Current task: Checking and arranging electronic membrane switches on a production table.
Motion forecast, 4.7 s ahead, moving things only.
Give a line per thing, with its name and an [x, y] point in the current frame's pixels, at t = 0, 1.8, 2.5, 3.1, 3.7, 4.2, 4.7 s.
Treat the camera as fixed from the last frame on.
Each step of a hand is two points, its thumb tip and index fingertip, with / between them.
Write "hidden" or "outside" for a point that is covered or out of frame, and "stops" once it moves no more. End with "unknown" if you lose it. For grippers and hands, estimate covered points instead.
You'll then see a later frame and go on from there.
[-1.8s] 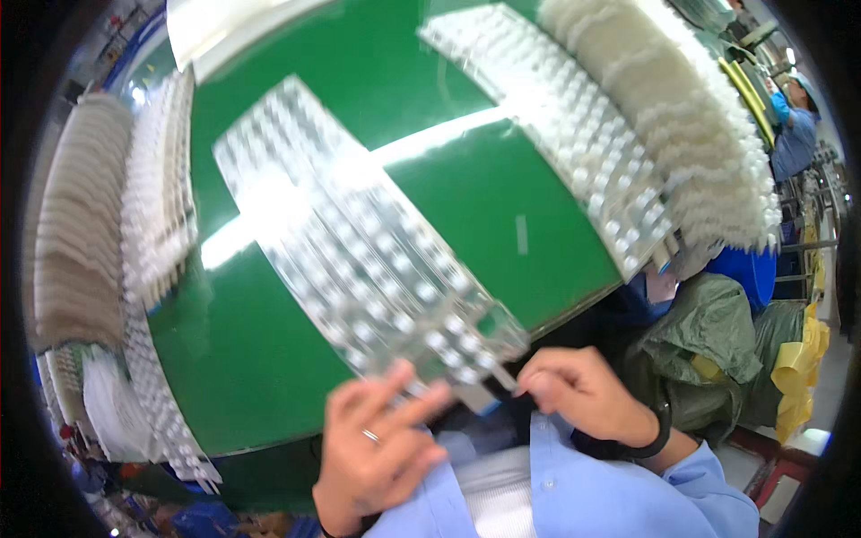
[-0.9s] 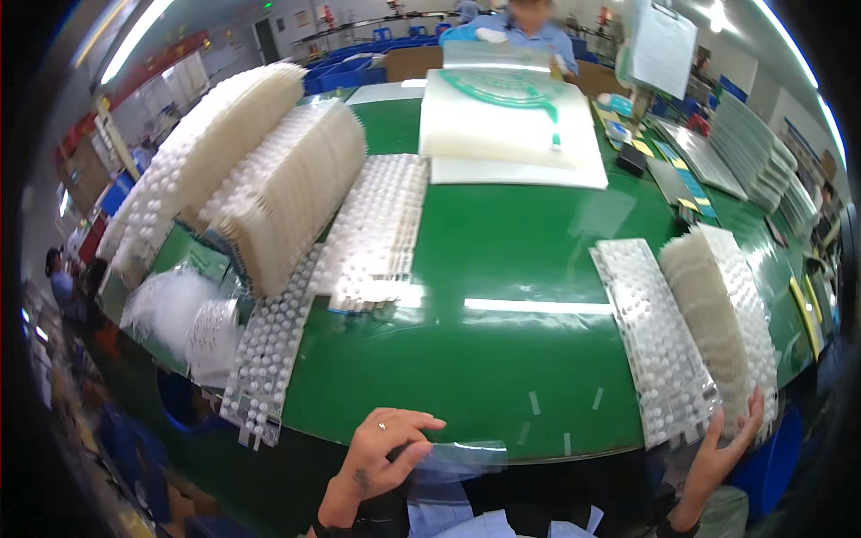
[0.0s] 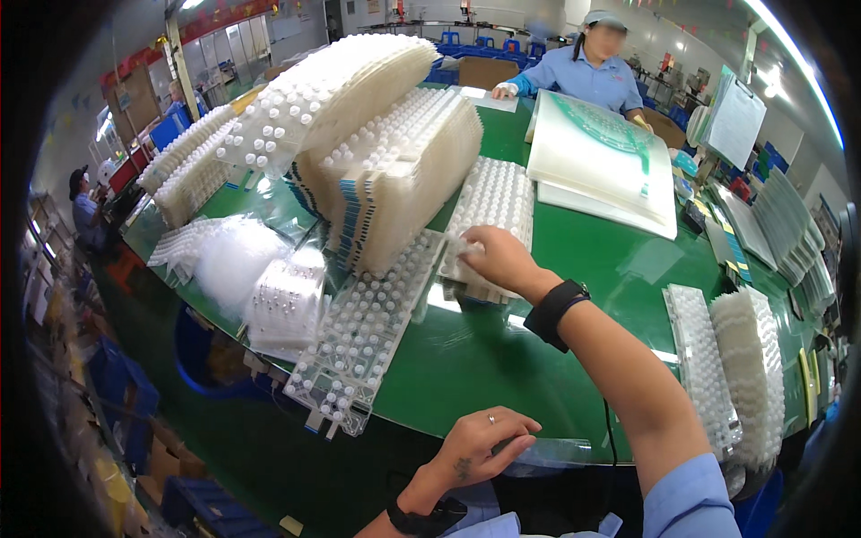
clear membrane switch sheet with white domes: [491, 222] [630, 313] [682, 276] [637, 357] [636, 367] stops
clear membrane switch sheet with white domes: hidden [545, 303] [594, 342] [569, 339] stops
clear plastic backing film strip: [549, 455] [537, 440] [588, 494] [563, 479] [604, 491] [622, 501] [623, 484]
left hand: [528, 439]/[524, 439] [539, 402]/[524, 402] [570, 464]/[556, 465] [538, 466]/[533, 464] [595, 500]/[592, 489] [605, 506]/[602, 497] [612, 487]/[591, 474]
right hand: [463, 260]/[468, 246] [616, 394]/[618, 369] [698, 405]/[704, 375] [603, 457]/[607, 428] [632, 501]/[637, 484] [623, 503]/[638, 482] [672, 458]/[674, 452]

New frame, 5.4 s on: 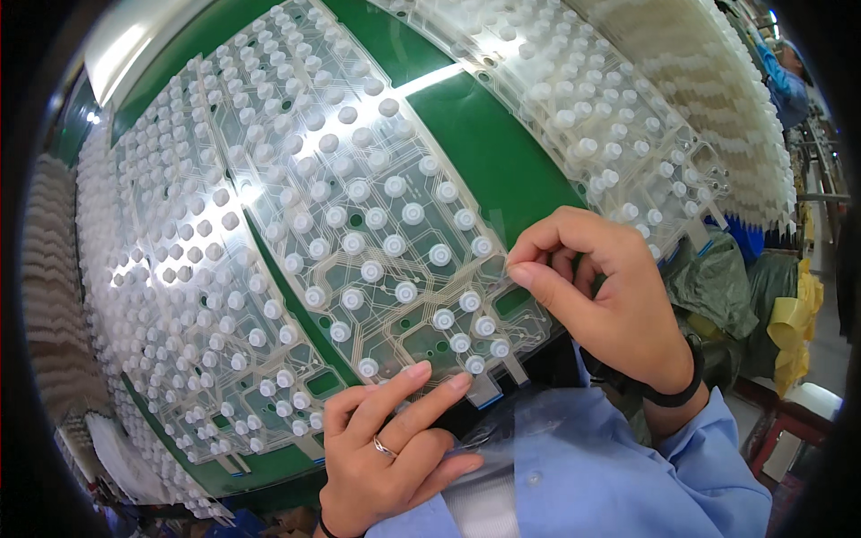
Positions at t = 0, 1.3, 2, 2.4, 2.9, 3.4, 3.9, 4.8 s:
clear membrane switch sheet with white domes: [363, 188] [366, 201] [366, 216] [366, 216] [376, 220] [377, 233] [379, 230] [348, 188]
clear plastic backing film strip: [504, 424] [504, 423] [522, 445] [533, 455] [527, 397] [530, 394] [527, 392] [516, 401]
left hand: [479, 452]/[425, 456] [481, 453]/[428, 458] [509, 455]/[489, 449] [526, 464]/[480, 453] [504, 420]/[477, 423] [508, 422]/[476, 426] [505, 423]/[477, 425] [504, 416]/[481, 414]
right hand: [526, 274]/[526, 267] [528, 266]/[524, 245] [531, 451]/[524, 429] [600, 367]/[602, 357] [545, 315]/[541, 309] [544, 313]/[538, 309] [542, 311]/[536, 306] [574, 285]/[565, 266]

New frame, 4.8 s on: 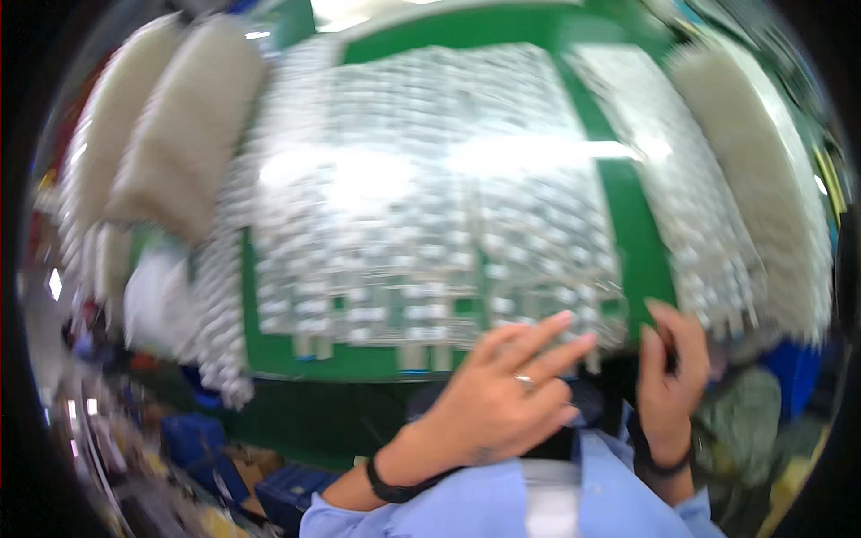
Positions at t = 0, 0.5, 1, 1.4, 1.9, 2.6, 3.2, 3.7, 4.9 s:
clear membrane switch sheet with white domes: [541, 195] [590, 197] [595, 195] [663, 184] [645, 200] hidden hidden hidden hidden
thin stack of membrane switch sheets: [673, 186] [673, 186] [673, 186] [673, 186] [664, 204] [703, 213] [659, 219] [822, 194] [824, 196]
clear plastic backing film strip: [579, 401] [213, 323] hidden hidden hidden hidden hidden hidden hidden
left hand: [564, 411]/[549, 401] [198, 359]/[200, 344] [158, 322]/[147, 304] [376, 440]/[383, 392] [609, 83]/[585, 52] [566, 93]/[560, 54] [491, 111]/[494, 85] unknown
right hand: [650, 331]/[649, 313] [640, 355]/[638, 345] [657, 348]/[681, 296] [719, 303]/[722, 267] [716, 335]/[704, 311] [716, 378]/[763, 328] [704, 346]/[725, 321] [791, 379]/[803, 352] [577, 426]/[575, 383]

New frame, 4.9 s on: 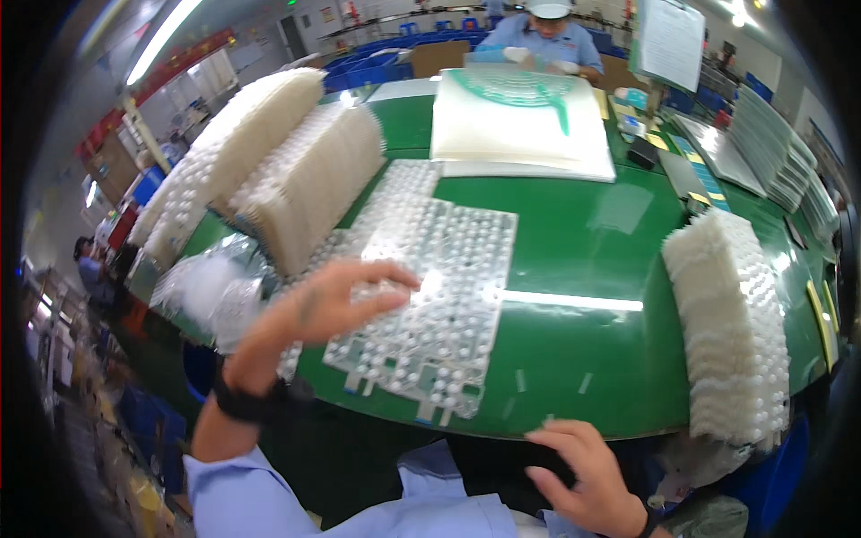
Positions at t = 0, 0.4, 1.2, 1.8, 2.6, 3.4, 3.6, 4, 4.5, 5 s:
clear membrane switch sheet with white domes: [464, 307] [500, 306] [561, 315] [514, 296] [508, 312] stops
clear membrane switch sheet with white domes: [390, 309] [401, 304] [475, 296] [438, 291] stops
clear membrane switch sheet with white domes: [400, 208] [400, 208] [379, 215] [621, 309] [600, 316] stops
clear membrane switch sheet with white domes: hidden hidden hidden [382, 225] [382, 225] [371, 275] [374, 268] stops
clear film with dotted stickers: hidden hidden hidden hidden [238, 307] [238, 307] [238, 307] [249, 304] [537, 412] [550, 490]
left hand: [411, 296]/[420, 278] [442, 431]/[446, 379] [339, 228]/[341, 226] [565, 408]/[568, 404] [371, 314]/[381, 279] [393, 379]/[387, 342] [296, 332]/[278, 295] [240, 303]/[233, 297] [520, 479]/[516, 432] [534, 477]/[548, 449]
right hand: [547, 465]/[550, 427] [444, 416]/[446, 366] [461, 406]/[475, 356] [413, 394]/[425, 345] [511, 423]/[525, 372] [531, 423]/[542, 372] [536, 421]/[548, 371] [535, 419]/[548, 369] [582, 427]/[559, 401] [569, 496]/[589, 463]

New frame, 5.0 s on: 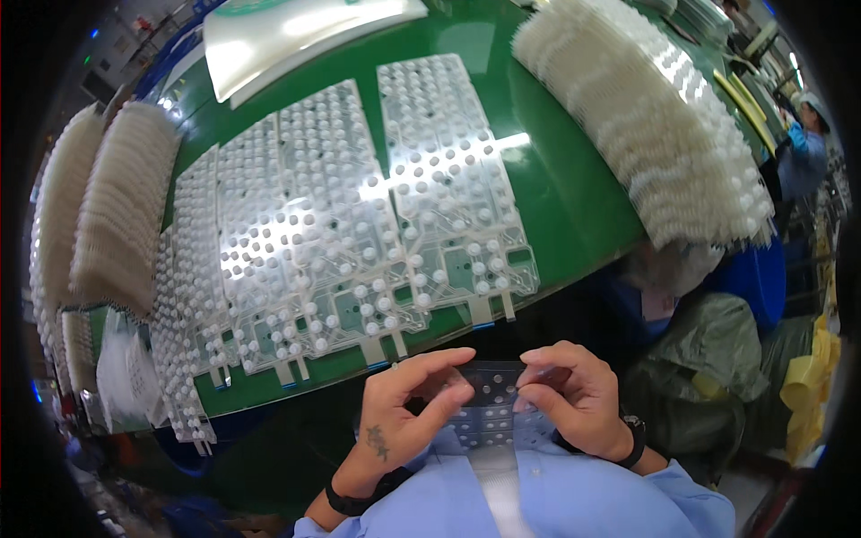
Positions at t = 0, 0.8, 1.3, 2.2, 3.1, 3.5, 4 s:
clear membrane switch sheet with white domes: [451, 182] [451, 182] [451, 182] [452, 199] [453, 209] stops
clear film with dotted stickers: [491, 401] [518, 382] [531, 366] [515, 357] [525, 361] stops
left hand: [465, 392]/[463, 350] [474, 401]/[459, 383] [500, 380]/[481, 365] [498, 384]/[482, 370] [499, 376]/[480, 366] stops
right hand: [523, 394]/[523, 346] [541, 383]/[541, 356] [569, 301]/[567, 290] [550, 242]/[537, 236] [539, 281]/[538, 277] stops

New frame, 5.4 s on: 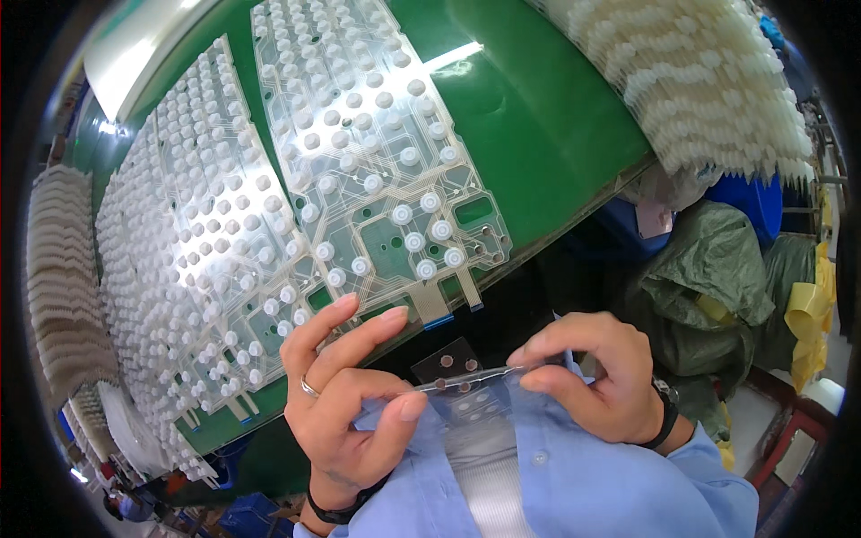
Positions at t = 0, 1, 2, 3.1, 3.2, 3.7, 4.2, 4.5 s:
clear membrane switch sheet with white domes: [231, 208] [231, 208] [231, 208] [231, 208] [231, 208] [291, 221] [295, 226] [296, 229]
clear membrane switch sheet with white domes: [370, 148] [388, 125] [381, 123] [361, 168] stops
clear film with dotted stickers: [471, 397] [502, 365] [497, 365] [393, 430] [384, 418] [444, 391] stops
left hand: [422, 390]/[401, 392] [461, 390]/[422, 390] [464, 392]/[423, 392] [380, 431]/[358, 431] [367, 419]/[346, 420] [420, 412]/[390, 412] stops
right hand: [524, 383]/[528, 345] [529, 187]/[529, 184] [529, 190]/[528, 186] [419, 422]/[409, 412] [406, 399]/[399, 388] [466, 291]/[463, 271] [419, 287]/[419, 280] [422, 286]/[418, 280]

